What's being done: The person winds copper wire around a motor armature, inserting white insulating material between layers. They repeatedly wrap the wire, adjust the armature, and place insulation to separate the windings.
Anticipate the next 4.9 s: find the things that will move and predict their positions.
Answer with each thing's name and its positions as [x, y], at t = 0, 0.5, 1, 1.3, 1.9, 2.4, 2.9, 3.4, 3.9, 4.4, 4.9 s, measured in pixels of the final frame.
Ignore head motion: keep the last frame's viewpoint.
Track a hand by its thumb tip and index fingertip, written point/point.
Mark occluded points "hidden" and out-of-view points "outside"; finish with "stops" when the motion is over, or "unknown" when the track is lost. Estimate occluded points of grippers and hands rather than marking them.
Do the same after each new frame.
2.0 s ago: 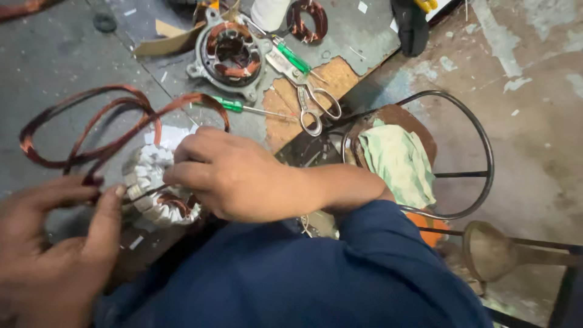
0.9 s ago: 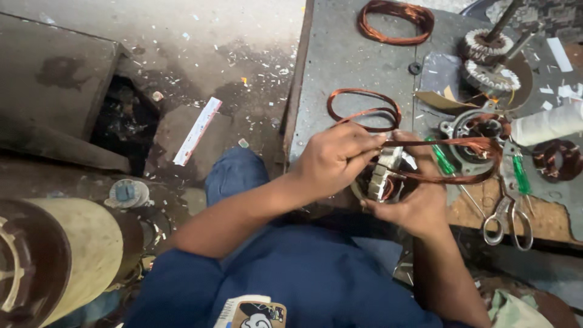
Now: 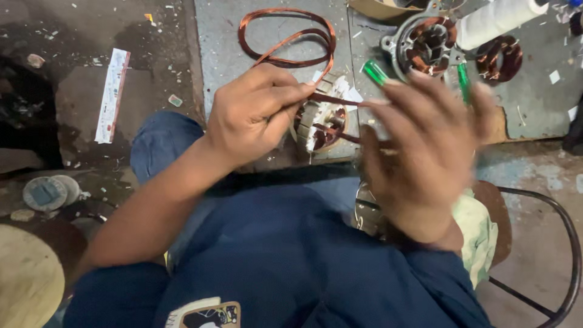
slotted metal motor armature with shaft: [319, 114] [312, 122] [317, 116] [315, 119] [335, 115] [334, 115] [329, 115] [333, 115] [322, 122] stops
copper wire coil: [351, 118] [326, 110] [336, 118] [343, 129] [366, 144] [373, 137] [364, 137] [360, 94] [343, 103] [330, 101] [327, 101]
left hand: [291, 106]/[309, 87] [299, 99]/[304, 86] [298, 107]/[307, 94] [301, 96]/[304, 82] [331, 144]/[337, 128] [331, 142]/[335, 131] [326, 138]/[330, 127] [334, 137]/[350, 112] [288, 129]/[292, 120] [288, 132]/[297, 119] [292, 139]/[294, 124]
right hand: [373, 124]/[388, 109] [334, 112]/[343, 105] [326, 143]/[342, 118] [335, 139]/[356, 124] [383, 142]/[390, 129] [442, 119]/[420, 138] [390, 157]/[359, 135] [344, 131]/[344, 126] [327, 144]/[335, 125] [331, 139]/[338, 127] [324, 138]/[332, 131]

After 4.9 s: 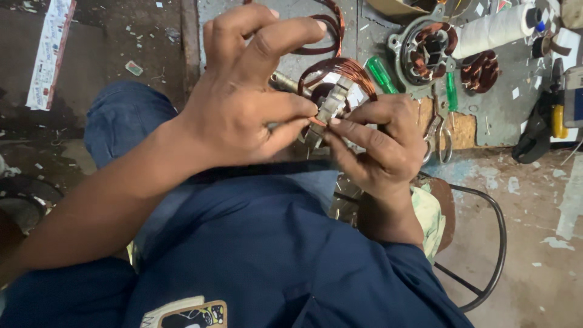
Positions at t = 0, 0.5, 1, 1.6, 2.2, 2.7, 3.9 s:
slotted metal motor armature with shaft: [330, 109] [328, 111] [324, 113] [324, 108] [320, 115] [319, 116] [317, 106]
copper wire coil: [337, 89] [336, 91] [333, 88] [355, 103] [346, 105] [347, 118] [333, 137]
left hand: [294, 127]/[300, 111] [296, 110]/[299, 99] [287, 92]/[299, 86] [318, 78]/[333, 62] [318, 89]/[318, 78] [311, 90]/[321, 82] [303, 90]/[307, 76]
right hand: [329, 129]/[340, 122] [332, 129]/[341, 123] [339, 135]/[333, 122] [332, 149]/[361, 115] [348, 103]/[356, 72] [368, 125]/[379, 109] [352, 129]/[342, 94]

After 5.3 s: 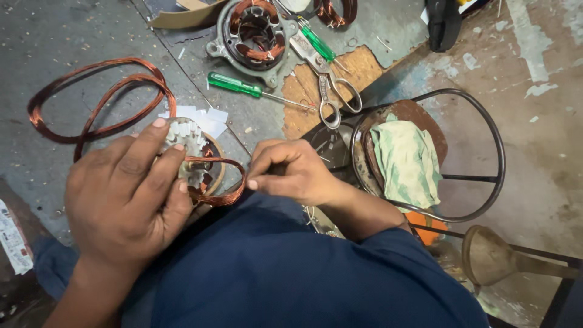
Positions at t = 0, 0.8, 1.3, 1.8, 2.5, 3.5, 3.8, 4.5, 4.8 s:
slotted metal motor armature with shaft: [185, 155] [179, 159] [174, 160] [174, 165] [178, 177] [180, 167] [190, 157] [192, 167] [192, 167]
copper wire coil: [216, 180] [210, 185] [208, 178] [199, 179] [155, 185] [156, 184] [178, 159] [178, 154] [178, 152]
left hand: [180, 174]/[176, 151] [178, 180]/[176, 155] [176, 185]/[184, 163] [202, 209]/[195, 208] [147, 205]/[137, 205] [153, 213]/[155, 196] [179, 190]/[169, 174] [172, 185]/[159, 178] [173, 188]/[164, 175]
right hand: [252, 187]/[251, 183] [236, 193]/[212, 179] [233, 197]/[226, 200] [227, 213]/[220, 200] [160, 169]/[161, 157] [191, 191]/[179, 176] [186, 179]/[184, 164] [192, 171]/[198, 157] [200, 178]/[204, 159]

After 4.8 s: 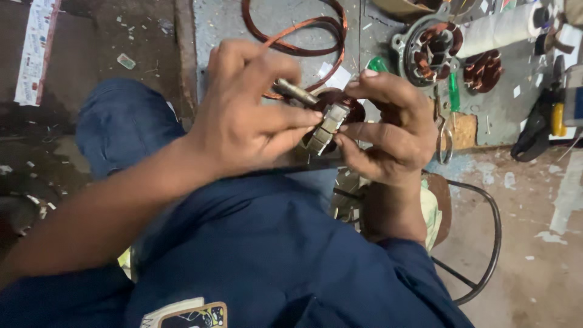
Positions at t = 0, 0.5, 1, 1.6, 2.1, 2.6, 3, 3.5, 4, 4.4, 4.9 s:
slotted metal motor armature with shaft: [328, 124] [328, 113] [328, 116] [335, 115] [324, 107] [325, 115] [325, 116] [320, 112] [321, 114] [329, 114] [325, 113]
copper wire coil: [335, 105] [333, 109] [325, 116] [330, 117] [329, 102] [334, 107] [334, 106] [332, 105] [332, 105] [338, 104] [329, 116]
small white insulation paper piece: hidden hidden [357, 97] [374, 153] [350, 172] [354, 138] [343, 130] [341, 128] [338, 131] hidden hidden
left hand: [305, 131]/[315, 117] [311, 158]/[307, 124] [304, 163]/[302, 123] [295, 157]/[297, 129] [335, 177]/[346, 164] [317, 154]/[314, 115] [316, 154]/[317, 119] [315, 152]/[316, 118] [314, 155]/[313, 119] [315, 156]/[313, 124] [324, 160]/[313, 134]
right hand: [331, 139]/[348, 126] [407, 132]/[415, 118] [330, 154]/[362, 103] [374, 162]/[381, 154] [352, 175]/[351, 165] [354, 144]/[369, 136] [348, 135]/[355, 122] [351, 132]/[349, 123] [347, 135]/[349, 124] [335, 134]/[374, 79] [337, 138]/[355, 96]

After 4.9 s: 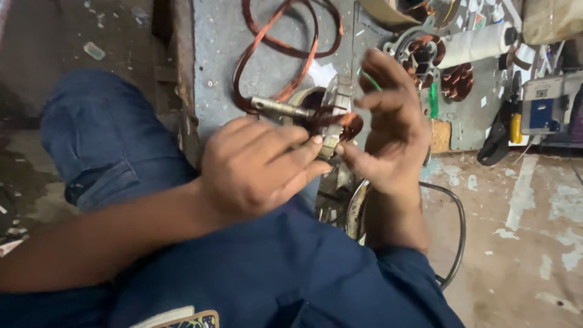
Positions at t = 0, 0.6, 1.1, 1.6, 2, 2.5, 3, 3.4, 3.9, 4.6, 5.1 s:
slotted metal motor armature with shaft: [333, 118] [342, 107] [336, 122] [337, 114] [332, 119] [332, 123] [334, 120] [337, 116] [335, 115] [335, 121] [333, 113]
copper wire coil: [337, 122] [339, 114] [341, 108] [331, 152] [331, 139] [337, 141] [341, 141] [345, 134] [342, 134] [342, 140] [339, 134]
left hand: [329, 167]/[320, 139] [335, 138]/[348, 119] [337, 106]/[337, 88] [317, 152]/[322, 137] [310, 137]/[314, 128] [313, 130]/[315, 121] [295, 140]/[314, 130] [309, 136]/[316, 122] [314, 157]/[307, 134] [312, 143]/[309, 136] [310, 134]/[305, 135]
right hand: [340, 144]/[360, 103] [341, 122]/[353, 119] [304, 161]/[334, 78] [326, 154]/[344, 139] [335, 130]/[350, 128] [337, 134]/[351, 135] [324, 163]/[349, 133] [337, 140]/[360, 118] [341, 144]/[374, 117] [335, 152]/[373, 127] [339, 147]/[352, 124]

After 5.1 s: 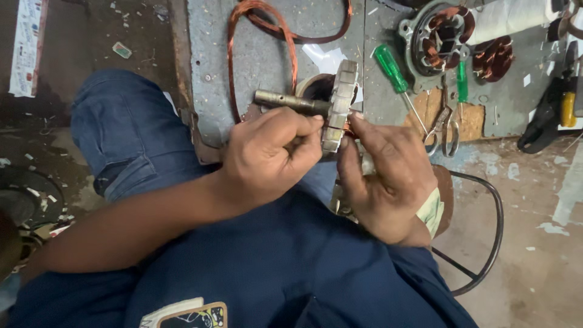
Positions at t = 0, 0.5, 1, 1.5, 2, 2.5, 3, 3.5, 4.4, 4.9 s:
copper wire coil: [345, 128] [353, 132] [349, 125] [350, 132] [352, 133] [350, 128] [335, 134] [351, 132] [343, 128] [338, 126]
left hand: [317, 128]/[310, 129] [327, 142]/[321, 119] [341, 149]/[316, 103] [338, 160]/[315, 115] [331, 158]/[312, 121] [322, 143]/[318, 122] [321, 127]/[317, 115] [323, 133]/[323, 126] [358, 90]/[350, 17] [308, 131]/[312, 119]
right hand: [347, 141]/[360, 116] [345, 158]/[375, 108] [339, 151]/[353, 129] [342, 152]/[343, 142] [350, 150]/[350, 130] [351, 133]/[360, 112] [353, 127]/[358, 122] [355, 134]/[364, 123] [422, 143]/[420, 10] [337, 129]/[346, 116]

